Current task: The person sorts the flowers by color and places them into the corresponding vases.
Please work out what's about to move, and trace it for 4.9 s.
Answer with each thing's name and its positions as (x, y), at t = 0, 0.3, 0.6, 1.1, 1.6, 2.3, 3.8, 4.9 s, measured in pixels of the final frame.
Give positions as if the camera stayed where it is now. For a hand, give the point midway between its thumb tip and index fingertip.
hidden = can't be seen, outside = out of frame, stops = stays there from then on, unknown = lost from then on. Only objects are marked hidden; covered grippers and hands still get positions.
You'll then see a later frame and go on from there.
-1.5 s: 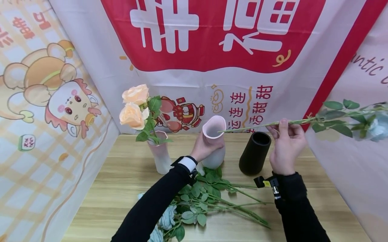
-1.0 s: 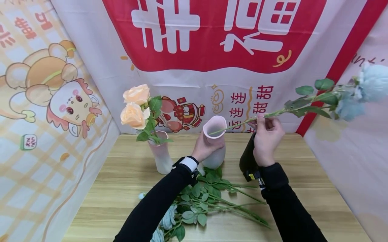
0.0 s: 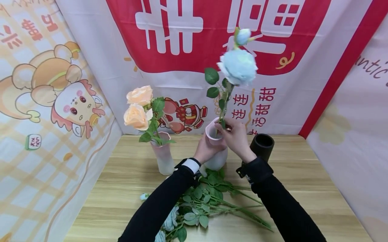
blue flower stem: (230, 86) (211, 85) (204, 92) (200, 114) stops
blue flower stem: (195, 212) (195, 212) (195, 212) (195, 212) (195, 212) (195, 212) (196, 213) (208, 209)
right hand: (213, 124) (210, 125) (211, 129) (225, 128) (231, 148) (216, 198) (218, 211) (235, 199)

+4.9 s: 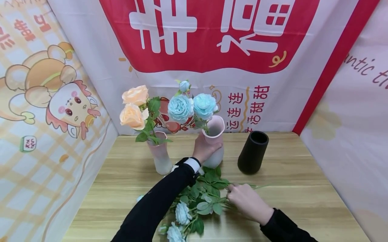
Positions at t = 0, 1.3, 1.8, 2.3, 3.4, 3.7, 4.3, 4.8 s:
blue flower stem: (205, 206) (219, 186) (227, 172) (264, 150) (313, 131) (319, 140) (312, 136) (310, 134)
right hand: (232, 195) (246, 168) (253, 160) (260, 160) (270, 143) (276, 139) (273, 134) (269, 132)

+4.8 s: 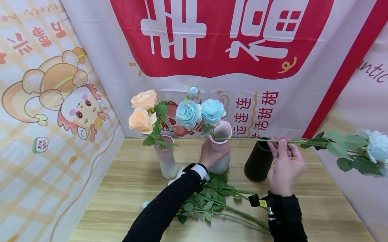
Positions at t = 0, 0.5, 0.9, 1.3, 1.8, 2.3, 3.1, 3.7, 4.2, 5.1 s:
blue flower stem: (323, 143) (323, 138) (322, 135) (301, 116) (268, 108) (228, 101) (227, 97) stops
right hand: (279, 138) (275, 135) (270, 134) (245, 130) (226, 133) (222, 134) (228, 200) (224, 216) (215, 214) (228, 216)

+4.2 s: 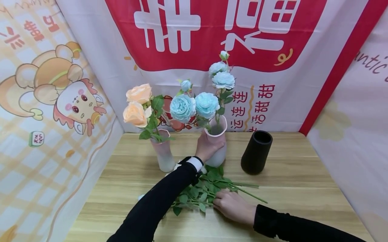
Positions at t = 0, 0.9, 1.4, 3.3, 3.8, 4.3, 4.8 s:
blue flower stem: (194, 201) (198, 204) (210, 202) (238, 158) (266, 134) (295, 114) (317, 120)
right hand: (211, 206) (223, 208) (237, 200) (261, 167) (260, 162) (262, 158) (273, 140)

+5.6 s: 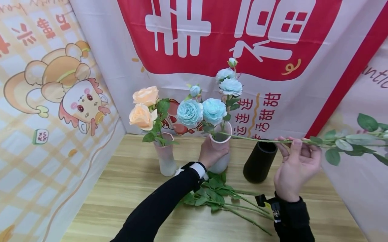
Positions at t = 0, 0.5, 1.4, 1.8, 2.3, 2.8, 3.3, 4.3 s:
blue flower stem: (336, 143) (319, 126) (266, 104) (222, 99) (249, 123) stops
white rose stem: (210, 198) (210, 198) (210, 198) (210, 198) (210, 198) (210, 198) (210, 198) (215, 209)
left hand: (220, 141) (220, 141) (221, 139) (219, 140) (220, 139) (219, 141) (221, 139) (228, 163)
right hand: (295, 140) (272, 131) (231, 129) (221, 133) (232, 135) (225, 178) (224, 203) (237, 205)

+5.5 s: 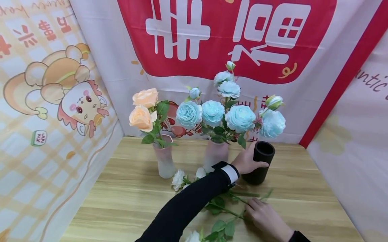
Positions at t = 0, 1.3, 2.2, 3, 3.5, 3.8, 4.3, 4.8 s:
white rose stem: (226, 225) (310, 181) (349, 153) (342, 138) (331, 116) (297, 101) (250, 120) (250, 120)
right hand: (244, 207) (282, 183) (308, 156) (296, 143) (286, 134) (267, 141) (269, 145) (263, 171)

